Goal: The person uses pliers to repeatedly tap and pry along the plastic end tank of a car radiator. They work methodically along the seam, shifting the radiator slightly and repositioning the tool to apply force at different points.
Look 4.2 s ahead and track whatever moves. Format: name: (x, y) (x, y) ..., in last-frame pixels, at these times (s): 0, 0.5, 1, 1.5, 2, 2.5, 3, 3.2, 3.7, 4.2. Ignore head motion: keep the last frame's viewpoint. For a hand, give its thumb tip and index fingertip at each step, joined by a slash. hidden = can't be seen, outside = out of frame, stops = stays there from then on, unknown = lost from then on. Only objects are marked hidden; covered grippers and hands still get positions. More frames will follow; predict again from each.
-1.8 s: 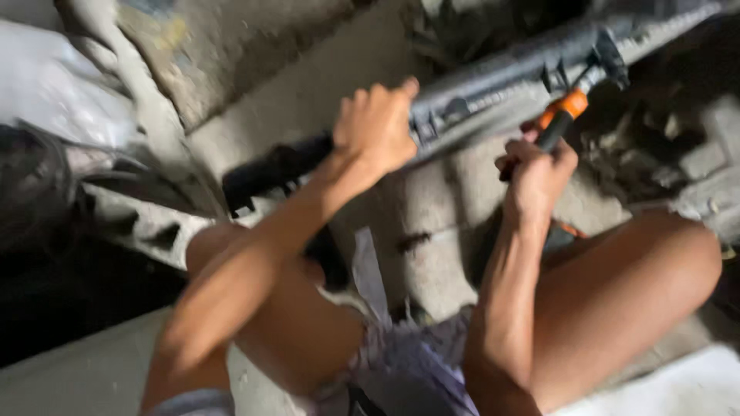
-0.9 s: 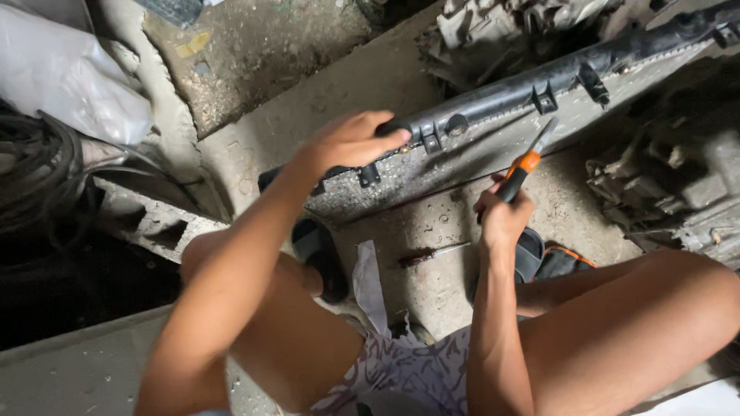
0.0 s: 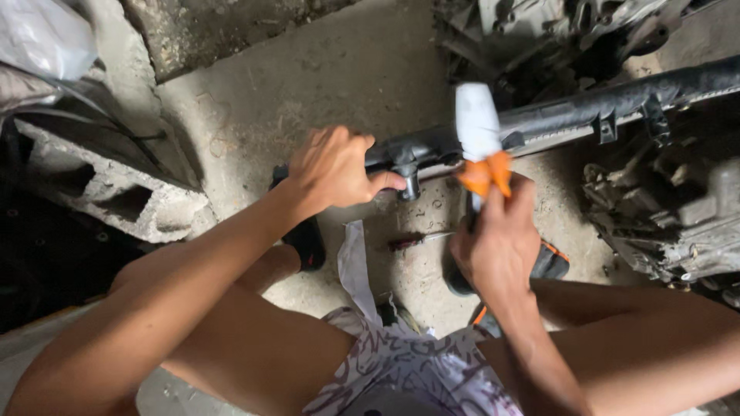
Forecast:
car radiator with black plastic end tank: (520, 127) (517, 126) (512, 125) (511, 129) (509, 124) (503, 125) (509, 119) (510, 116) (502, 122) (502, 125)
orange and black handled pliers: (486, 171) (455, 156) (438, 140) (414, 131) (413, 120) (405, 127) (442, 152) (429, 238) (396, 228) (392, 226)
left hand: (403, 189)/(360, 157) (404, 184)/(363, 152) (368, 174)/(328, 167) (375, 177)/(335, 161) (376, 170)/(336, 145) (372, 168)/(332, 153) (371, 161)/(333, 146) (366, 145)/(331, 152) (366, 149)/(328, 156) (368, 153)/(328, 157)
right hand: (466, 225)/(491, 178) (460, 224)/(474, 172) (441, 197)/(471, 138) (410, 183)/(437, 122) (410, 176)/(437, 111) (400, 173)/(429, 107) (446, 224)/(452, 176) (426, 292)/(413, 259) (391, 274)/(387, 259) (387, 268)/(385, 248)

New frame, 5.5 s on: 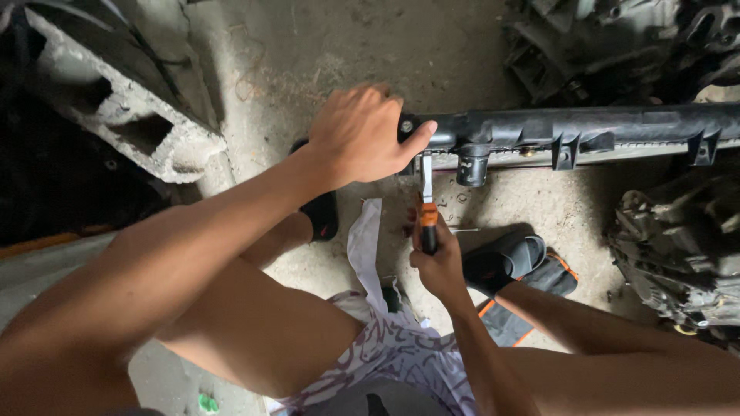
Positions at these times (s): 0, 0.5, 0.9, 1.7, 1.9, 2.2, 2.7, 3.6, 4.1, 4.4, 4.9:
car radiator with black plastic end tank: (587, 132) (587, 129) (586, 125) (587, 128) (589, 132) (597, 128) (591, 116) (590, 121) (594, 121) (592, 127) (587, 124)
orange and black handled pliers: (428, 214) (431, 212) (430, 208) (428, 214) (433, 219) (441, 215) (436, 217) (435, 203) (445, 210) (431, 220) (417, 210)
left hand: (430, 128)/(383, 124) (426, 127)/(377, 122) (426, 124)/(377, 121) (427, 128)/(381, 121) (428, 133)/(382, 125) (426, 127)/(381, 120) (427, 108)/(380, 105) (426, 121)/(381, 115) stops
right hand: (415, 256)/(413, 227) (416, 257)/(418, 244) (415, 249)/(427, 206) (412, 252)/(414, 229) (415, 265)/(415, 243) (430, 268)/(430, 232) (420, 256)/(420, 233) (418, 235)/(420, 198) (431, 256)/(436, 220) (420, 261)/(422, 249) (400, 242)/(403, 217)

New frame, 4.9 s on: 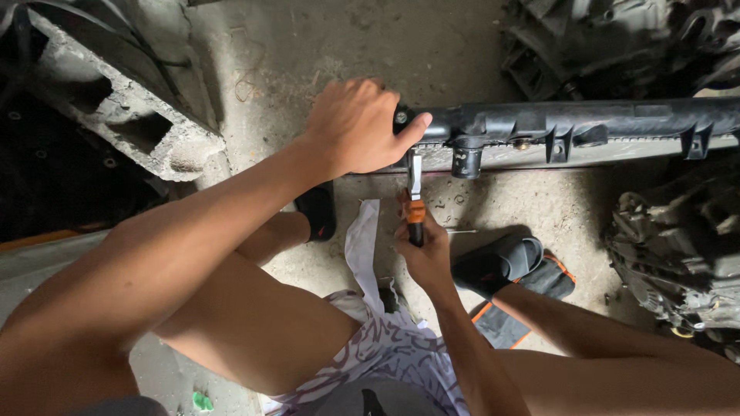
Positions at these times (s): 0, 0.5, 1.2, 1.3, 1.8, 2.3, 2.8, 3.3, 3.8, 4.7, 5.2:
car radiator with black plastic end tank: (582, 125) (581, 128) (581, 129) (581, 128) (581, 125) (581, 123) (585, 126) (585, 126) (585, 126) (566, 127) (576, 131)
orange and black handled pliers: (415, 210) (416, 208) (415, 209) (415, 209) (408, 206) (401, 201) (399, 205) (399, 200) (396, 206) (396, 193) (414, 212)
left hand: (424, 122)/(380, 117) (424, 126)/(380, 122) (425, 126)/(382, 118) (423, 125)/(382, 117) (419, 123)/(388, 107) (411, 124)/(387, 101) (422, 149)/(398, 131) (412, 217)/(405, 198) (417, 138)/(383, 146) (410, 125)/(351, 133) (411, 126)/(359, 135)
right hand: (398, 243)/(400, 217) (397, 242)/(397, 213) (394, 245)/(397, 219) (393, 243)/(395, 218) (389, 239)/(392, 211) (384, 230)/(385, 210) (385, 231)/(387, 212) (383, 239)/(403, 206) (376, 255)/(379, 225) (377, 229)/(379, 204) (406, 275)/(407, 258)

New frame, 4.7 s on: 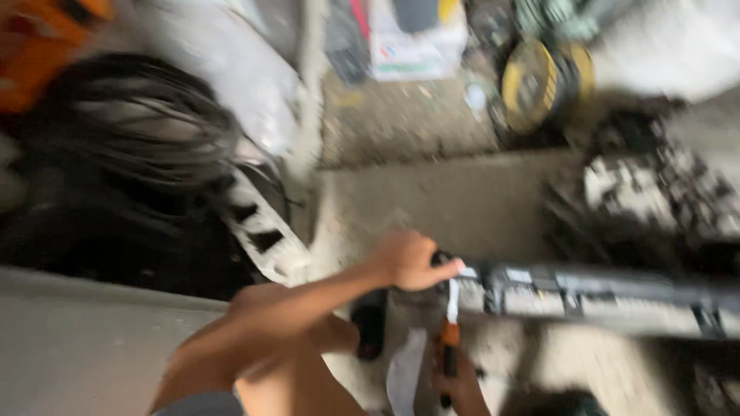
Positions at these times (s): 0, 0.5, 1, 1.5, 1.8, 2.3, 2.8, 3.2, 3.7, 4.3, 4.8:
orange and black handled pliers: (450, 333) (464, 348) (456, 362) (466, 364) (490, 362) (501, 356) (512, 355) (524, 364) (542, 369) (539, 366) (542, 363)
left hand: (462, 269)/(416, 269) (463, 270)/(422, 273) (467, 272)/(423, 272) (462, 275)/(434, 264) (478, 271)/(461, 248) (499, 284)/(481, 259) (505, 295)/(491, 260) (504, 296)/(488, 260) (511, 308)/(518, 256) (505, 307)/(530, 264) (502, 308)/(530, 260)
right hand: (428, 365)/(432, 341) (451, 412)/(454, 396) (438, 411)/(448, 369) outside/(457, 400) outside/(480, 405) outside/(485, 398) outside/(500, 404) outside/(509, 402) outside/(526, 410) outside/(525, 405) (524, 413)/(536, 364)

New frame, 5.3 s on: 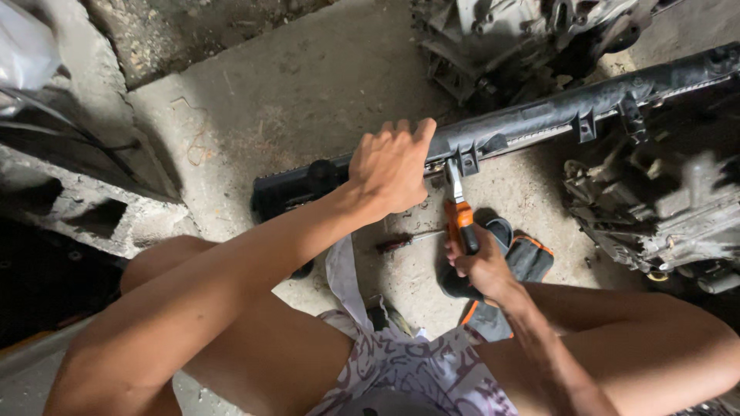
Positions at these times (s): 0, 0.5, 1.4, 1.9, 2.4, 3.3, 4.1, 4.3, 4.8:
left hand: (409, 179)/(419, 128) (411, 181)/(422, 120) (400, 170)/(412, 126) (408, 171)/(418, 131) (412, 172)/(419, 130) (396, 181)/(400, 140) (397, 183)/(400, 138) (398, 182)/(402, 137) (402, 179)/(413, 133)
right hand: (456, 268)/(449, 244) (458, 258)/(455, 236) (455, 265)/(456, 255) (454, 256)/(456, 248) (465, 264)/(459, 255) (442, 253)/(438, 242) (446, 260)/(447, 221) (446, 262)/(438, 230) (460, 271)/(466, 229)

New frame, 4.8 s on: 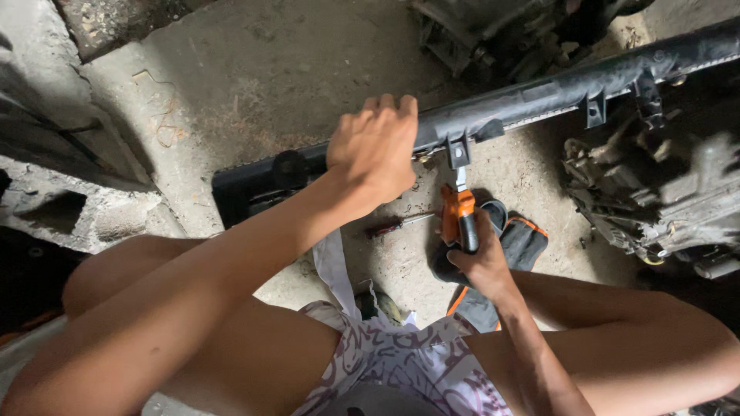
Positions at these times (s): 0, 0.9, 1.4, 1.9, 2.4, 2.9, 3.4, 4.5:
car radiator with black plastic end tank: (486, 117) (492, 116) (494, 116) (491, 117) (492, 116) (482, 118) (475, 123) (465, 127)
orange and black handled pliers: (461, 203) (472, 197) (473, 197) (470, 198) (475, 199) (450, 201) (439, 207) (417, 220)
left hand: (388, 162)/(400, 110) (414, 148)/(418, 104) (415, 148)/(418, 104) (412, 152)/(416, 102) (410, 154)/(417, 97) (390, 167)/(394, 110) (388, 172)/(385, 116) (388, 175)/(377, 121)
right hand: (452, 256)/(459, 212) (463, 246)/(459, 242) (462, 253)/(459, 238) (459, 255)/(454, 243) (463, 252)/(459, 242) (441, 249)/(440, 235) (432, 238)/(427, 227) (420, 266)/(403, 255)

